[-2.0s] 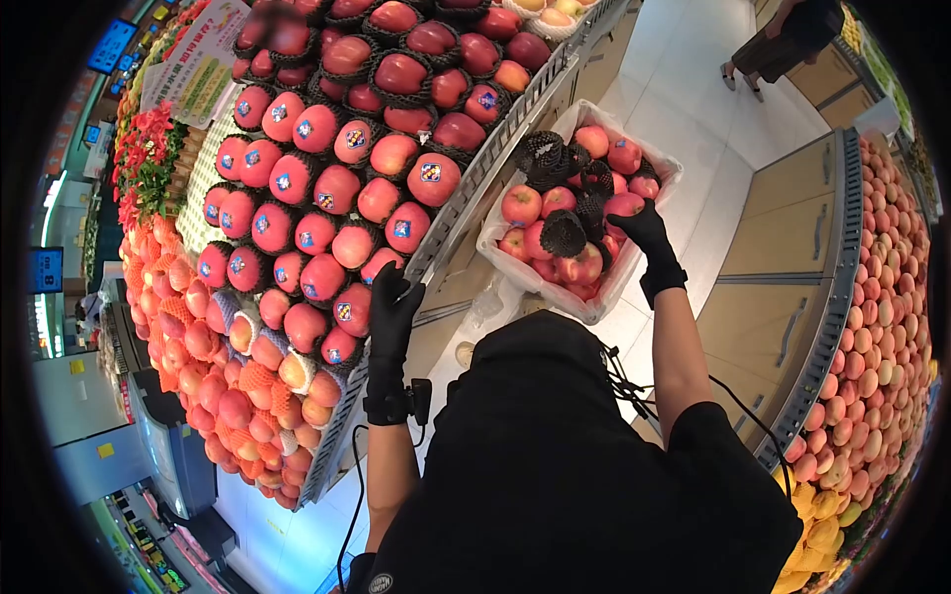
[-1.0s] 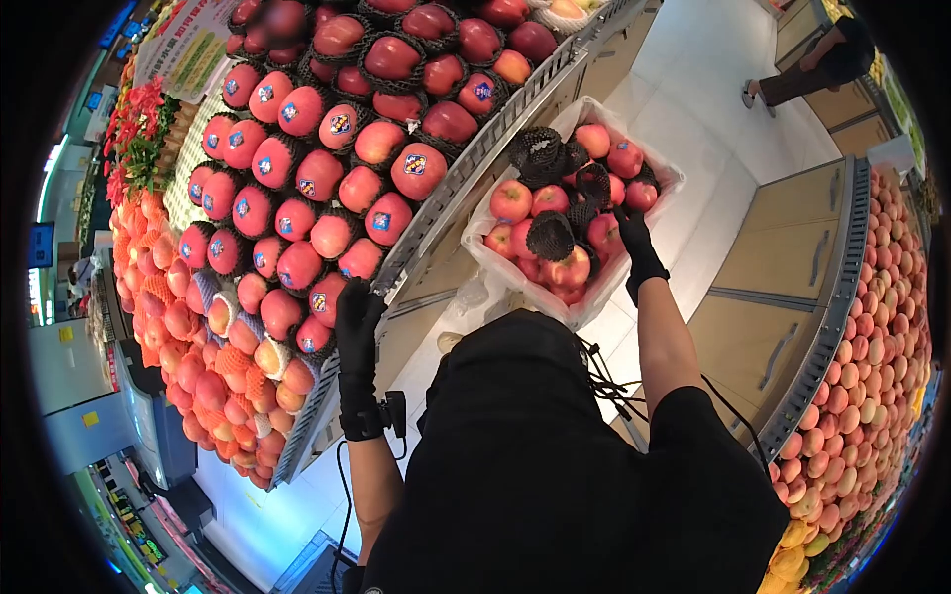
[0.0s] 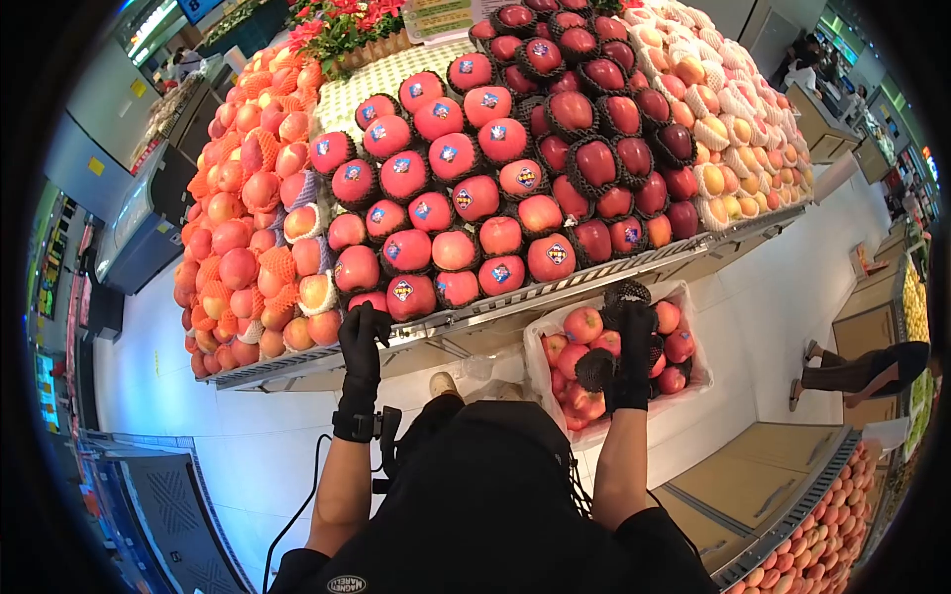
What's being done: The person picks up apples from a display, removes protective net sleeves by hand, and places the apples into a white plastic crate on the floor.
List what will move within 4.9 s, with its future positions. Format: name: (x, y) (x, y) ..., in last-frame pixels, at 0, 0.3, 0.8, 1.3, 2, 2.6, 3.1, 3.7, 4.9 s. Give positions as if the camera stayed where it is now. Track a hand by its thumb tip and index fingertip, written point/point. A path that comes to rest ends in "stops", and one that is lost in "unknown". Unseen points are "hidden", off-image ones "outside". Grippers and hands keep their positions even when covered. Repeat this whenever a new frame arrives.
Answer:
red apple with blue sticker: (470, 71) (470, 71) (470, 71) (470, 71) (470, 71) (470, 71) (470, 71) (462, 77) (410, 121)
black foam net sleeve: (468, 79) (468, 79) (468, 79) (468, 79) (468, 79) (468, 79) (468, 79) (455, 83) (394, 121)
left hand: (364, 305)/(377, 322) (342, 303)/(354, 323) (341, 261)/(344, 276) (314, 249)/(312, 268) (279, 253)/(290, 270) (282, 256)/(295, 262) (286, 268)/(298, 270) (278, 279)/(291, 280) (325, 201)/(327, 188)
right hand: (626, 309)/(622, 308) (628, 297)/(618, 308) (670, 354)/(671, 352) (622, 320)/(625, 320) (552, 210)/(549, 225) (473, 106)/(486, 85) (454, 87)/(461, 43) (460, 91)/(457, 58) (383, 141)/(419, 102)

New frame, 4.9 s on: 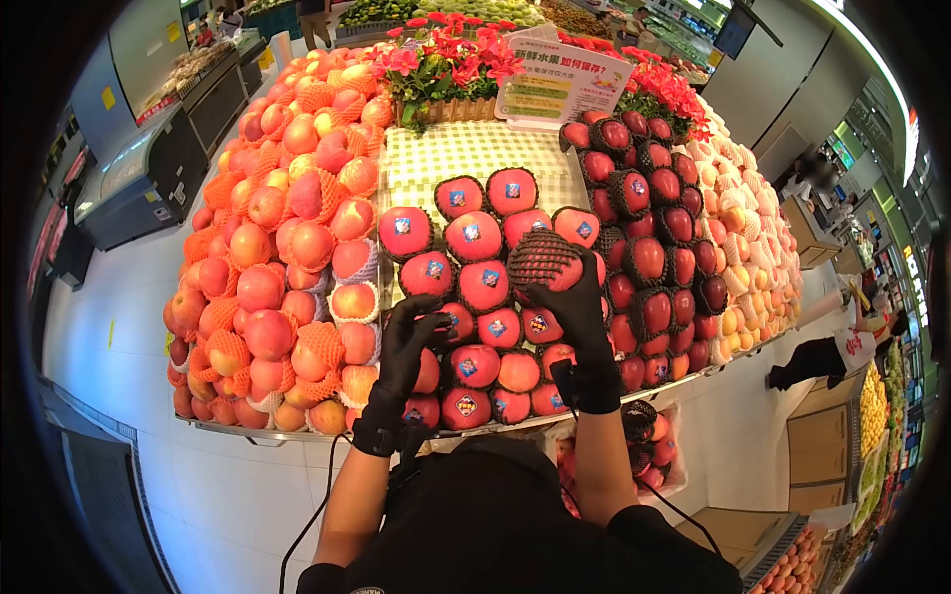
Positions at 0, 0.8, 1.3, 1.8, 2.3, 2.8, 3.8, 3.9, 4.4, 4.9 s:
red apple with blue sticker: (548, 263) (487, 296) (494, 297) (496, 302) (490, 319) (477, 321) (498, 314) (500, 315) (482, 313) (444, 305)
black foam net sleeve: (538, 261) (483, 302) (490, 310) (490, 315) (487, 305) (465, 306) (444, 301) (445, 302) (449, 295) (439, 334)
left hand: (433, 321)/(430, 301) (461, 304)/(469, 283) (453, 297)/(474, 287) (456, 304)/(477, 300) (443, 305)/(468, 294) (444, 330)/(456, 300) (415, 301)/(445, 285) (413, 300)/(447, 285) (462, 340)/(455, 297) (472, 346)/(451, 295)
right hand: (527, 286)/(563, 246) (516, 304)/(543, 267) (512, 307)/(526, 280) (514, 335)/(518, 296) (505, 358)/(522, 291) (504, 338)/(515, 285) (521, 325)/(503, 307) (524, 325)/(505, 311) (497, 324)/(506, 291) (502, 328)/(512, 283)

